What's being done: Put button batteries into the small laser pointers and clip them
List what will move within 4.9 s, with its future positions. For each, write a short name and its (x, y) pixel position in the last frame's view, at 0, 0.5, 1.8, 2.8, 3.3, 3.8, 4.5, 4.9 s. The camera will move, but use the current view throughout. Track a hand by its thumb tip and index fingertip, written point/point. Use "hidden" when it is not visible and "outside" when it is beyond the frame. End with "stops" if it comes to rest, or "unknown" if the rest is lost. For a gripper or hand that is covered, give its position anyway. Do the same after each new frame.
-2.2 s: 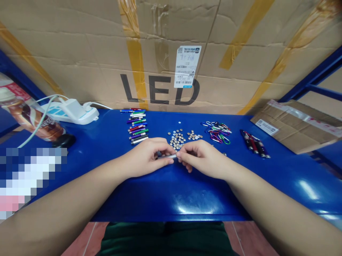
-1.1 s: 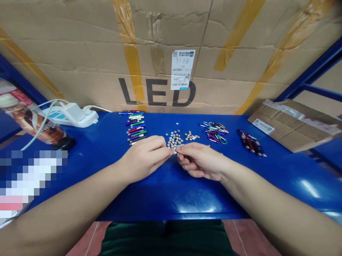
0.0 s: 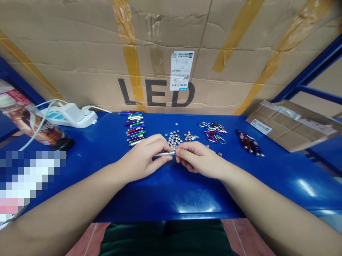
silver laser pointer: (165, 154) (165, 152) (168, 155) (152, 144) (153, 143) (155, 145) (163, 146) (165, 147)
silver carabiner clip: hidden hidden hidden hidden (222, 130) (227, 126) (173, 139) (174, 140)
left hand: (170, 156)/(172, 154) (171, 154)/(170, 153) (171, 157)/(172, 157) (161, 146)/(160, 143) (160, 142)/(164, 140) (163, 145)/(165, 144) (169, 150)/(169, 144) (170, 151)/(169, 146)
right hand: (174, 151)/(179, 162) (178, 154)/(175, 159) (173, 152)/(179, 163) (226, 132)/(224, 133) (226, 134)/(225, 135) (225, 129)/(226, 128) (176, 141)/(176, 138) (174, 140)/(176, 140)

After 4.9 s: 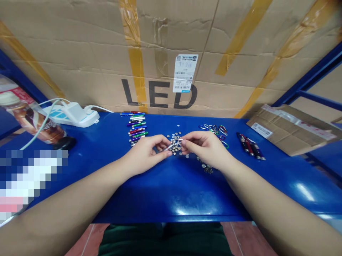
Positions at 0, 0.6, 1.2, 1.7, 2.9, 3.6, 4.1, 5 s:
silver laser pointer: (167, 148) (167, 146) (167, 146) (167, 144) (185, 146) (243, 147) (239, 143) (238, 142)
silver carabiner clip: (177, 142) (176, 138) (176, 139) (176, 136) (202, 132) (245, 136) (244, 135) (240, 134)
silver laser pointer: (140, 143) (140, 143) (140, 143) (140, 143) (140, 143) (140, 143) (140, 143) (152, 140)
left hand: (172, 153)/(172, 148) (174, 151)/(172, 148) (172, 150)/(170, 148) (172, 148)/(170, 146) (169, 154)/(172, 150) (165, 153)/(167, 152) (140, 132)/(144, 133) (152, 143)/(156, 139)
right hand: (178, 142)/(179, 141) (176, 144)/(177, 138) (175, 145)/(179, 140) (176, 141)/(179, 137) (204, 130)/(205, 130) (244, 131)/(240, 132) (249, 133)/(245, 129) (184, 150)/(183, 152)

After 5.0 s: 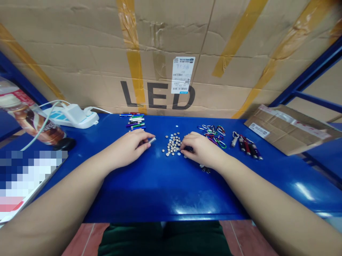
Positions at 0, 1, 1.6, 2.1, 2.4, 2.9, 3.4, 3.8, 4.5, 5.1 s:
silver laser pointer: (150, 141) (166, 151) (167, 151) (162, 145) (162, 147) (162, 151) stops
left hand: (151, 143)/(154, 139) (168, 154)/(172, 151) (167, 153)/(172, 152) (165, 151)/(168, 147) (164, 153)/(167, 142) (164, 153)/(166, 151) (164, 153)/(166, 151) (166, 156)/(169, 153) (168, 155)/(169, 152) (166, 153)/(168, 152)
right hand: (182, 150)/(182, 152) (174, 151)/(176, 155) (176, 152)/(175, 155) (183, 146)/(180, 147) (190, 154)/(185, 156) (186, 166)/(182, 166) (179, 151)/(176, 152) (176, 148)/(177, 152) (172, 153)/(170, 155) (179, 151)/(175, 149)

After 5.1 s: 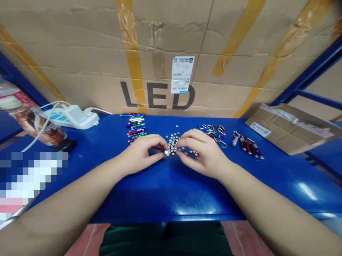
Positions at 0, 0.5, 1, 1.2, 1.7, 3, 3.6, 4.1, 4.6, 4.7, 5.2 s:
silver laser pointer: (164, 151) (166, 156) (163, 156) (162, 156) (162, 156) (164, 160) (166, 157) stops
small white disc: (185, 155) (185, 155) (185, 155) (185, 158) (183, 179) stops
small white disc: hidden hidden (186, 154) (187, 158) (186, 190) (168, 160) hidden hidden hidden hidden hidden
left hand: (165, 153)/(168, 152) (167, 161)/(169, 156) (164, 161)/(168, 156) (163, 161)/(167, 156) (161, 162)/(167, 157) (166, 164)/(170, 159) (166, 162)/(171, 152) (165, 162)/(169, 154) (168, 162)/(172, 153) (169, 162)/(172, 155) (168, 162)/(171, 157)
right hand: (178, 151)/(175, 150) (178, 158)/(173, 156) (192, 160)/(188, 159) (192, 166)/(187, 167) (190, 213)/(186, 193) (171, 163)/(169, 164) (195, 148)/(193, 150) (200, 149)/(192, 150) (183, 145)/(184, 143) (177, 151)/(179, 150) (176, 158)/(171, 161)

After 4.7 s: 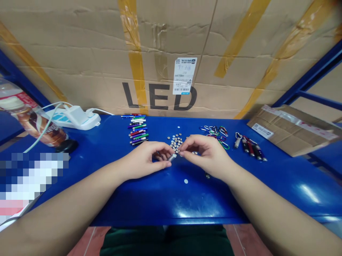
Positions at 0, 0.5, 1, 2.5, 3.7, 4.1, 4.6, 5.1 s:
small metal end cap: hidden hidden (204, 161) (176, 161) (177, 156) (179, 155) (177, 158) (177, 159)
left hand: (172, 164)/(175, 156) (171, 163)/(174, 158) (168, 161)/(170, 156) (178, 158)/(175, 169) (174, 156)/(175, 162) (175, 158)/(175, 159) (175, 155)/(173, 165) (174, 159)/(173, 165)
right hand: (180, 153)/(182, 151) (179, 160)/(174, 162) (203, 161)/(208, 163) (179, 163)/(179, 165) (178, 158)/(180, 165) (176, 153)/(183, 164) (178, 159)/(178, 165) (177, 159)/(181, 171)

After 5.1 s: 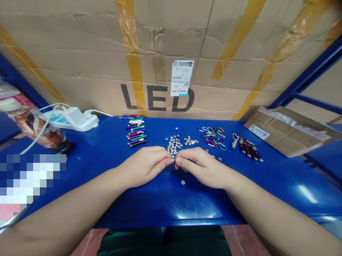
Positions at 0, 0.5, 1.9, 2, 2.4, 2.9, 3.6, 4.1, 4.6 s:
silver laser pointer: (172, 160) (158, 152) (158, 153) (159, 153) (167, 153) (167, 155) (163, 150) stops
silver carabiner clip: hidden hidden (215, 124) (206, 126) (178, 148) (176, 145) (174, 139) (172, 141) (172, 142)
small metal end cap: (174, 160) (165, 152) (165, 151) hidden hidden hidden (168, 147) stops
left hand: (171, 160)/(170, 166) (166, 154)/(166, 151) (165, 156)/(168, 151) (166, 155)/(170, 148) (172, 156)/(174, 150) (173, 161)/(171, 149) (169, 151)/(171, 138) stops
right hand: (174, 160)/(178, 172) (206, 129)/(202, 127) (212, 126)/(212, 125) (204, 124)/(206, 124) (175, 146)/(179, 140) (174, 145)/(176, 140) (175, 140)/(176, 136) (172, 144)/(177, 143) (170, 147)/(176, 145)

